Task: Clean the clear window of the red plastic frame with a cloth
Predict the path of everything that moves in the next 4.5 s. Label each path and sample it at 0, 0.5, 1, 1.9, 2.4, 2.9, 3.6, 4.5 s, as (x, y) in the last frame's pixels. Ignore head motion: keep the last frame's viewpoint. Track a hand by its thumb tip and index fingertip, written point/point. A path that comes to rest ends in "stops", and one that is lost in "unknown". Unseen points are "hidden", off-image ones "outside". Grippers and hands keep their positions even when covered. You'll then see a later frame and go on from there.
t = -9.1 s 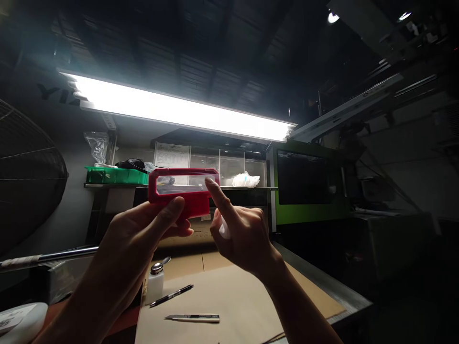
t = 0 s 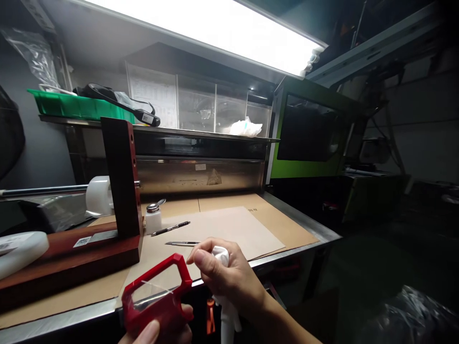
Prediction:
red plastic frame with clear window: hidden hidden (172, 235) (179, 38) hidden (169, 1) (158, 32) (135, 82)
white cloth: (225, 301) (221, 294) (213, 300) (202, 194) (199, 187) (197, 180) (200, 179) (215, 187)
right hand: (194, 253)/(190, 266) (180, 264)/(186, 271) (189, 228)/(199, 246) (202, 81)/(203, 125) unknown

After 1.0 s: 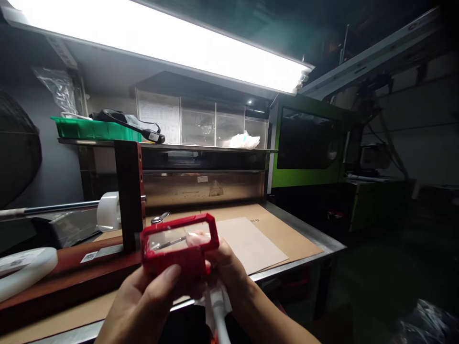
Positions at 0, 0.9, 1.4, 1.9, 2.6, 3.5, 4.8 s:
red plastic frame with clear window: (179, 247) (188, 100) (181, 58) (182, 81) (174, 98) (156, 129) (159, 186)
white cloth: (217, 308) (206, 210) (203, 204) (201, 199) (204, 198) (216, 204) (206, 238)
left hand: (188, 253)/(191, 242) (194, 109)/(211, 118) (190, 84)/(210, 95) (204, 94)/(214, 95) (185, 105)/(190, 96) (167, 147)/(174, 137) (156, 205)/(152, 199)
right hand: (194, 240)/(203, 257) (204, 121)/(206, 153) unknown

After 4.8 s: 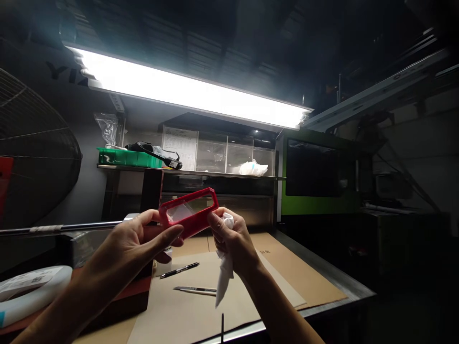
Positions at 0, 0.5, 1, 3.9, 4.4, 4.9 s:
red plastic frame with clear window: (189, 212) (197, 227) (241, 250) (202, 231) (217, 126) (210, 127)
white cloth: (225, 263) (228, 263) (263, 306) (231, 307) (234, 298) (236, 290)
right hand: (209, 214)/(213, 224) (218, 219)/(222, 226) (250, 248)/(253, 261) (229, 239)/(224, 251) unknown

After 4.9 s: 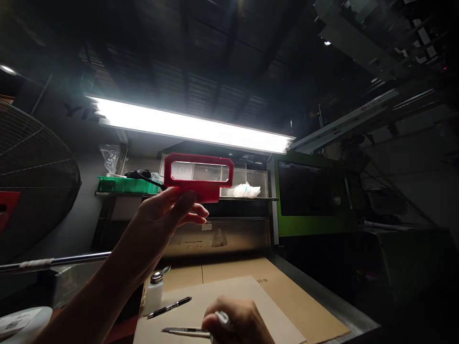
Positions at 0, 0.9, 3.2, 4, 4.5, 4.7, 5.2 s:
red plastic frame with clear window: (198, 177) (169, 246) hidden hidden (121, 223) (165, 187) (215, 168)
white cloth: (223, 320) outside (165, 278) (164, 279) (208, 212) (243, 201) (269, 188)
left hand: (199, 191)/(205, 200) (176, 258)/(175, 268) unknown
right hand: (207, 315)/(201, 326) (174, 303)/(171, 289) (165, 282)/(164, 286) (165, 281)/(160, 285) (205, 220)/(198, 204) (238, 212)/(226, 184) (277, 202)/(255, 179)

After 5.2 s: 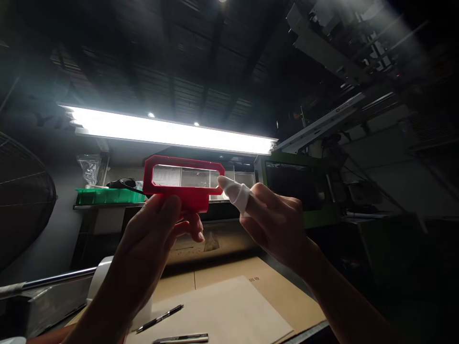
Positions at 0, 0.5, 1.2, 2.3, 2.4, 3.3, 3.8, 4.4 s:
red plastic frame with clear window: (184, 182) (191, 183) (193, 186) (190, 191) (190, 191) (188, 196) (185, 195) (182, 194)
white cloth: (237, 194) (240, 231) (234, 235) (230, 230) (229, 230) (227, 235) (223, 230) (225, 228)
left hand: (183, 196)/(195, 206) (188, 199)/(203, 206) (186, 199)/(201, 206) (184, 204)/(200, 211) (185, 203)/(200, 210) (184, 208)/(197, 214) (181, 208)/(195, 212) (178, 208)/(191, 214)
right hand: (244, 206)/(223, 187) (231, 200)/(225, 204) (228, 200)/(210, 187) (225, 202)/(218, 206) (224, 203)/(210, 203) (227, 203)/(225, 210) (222, 205)/(217, 210) (229, 205)/(221, 203)

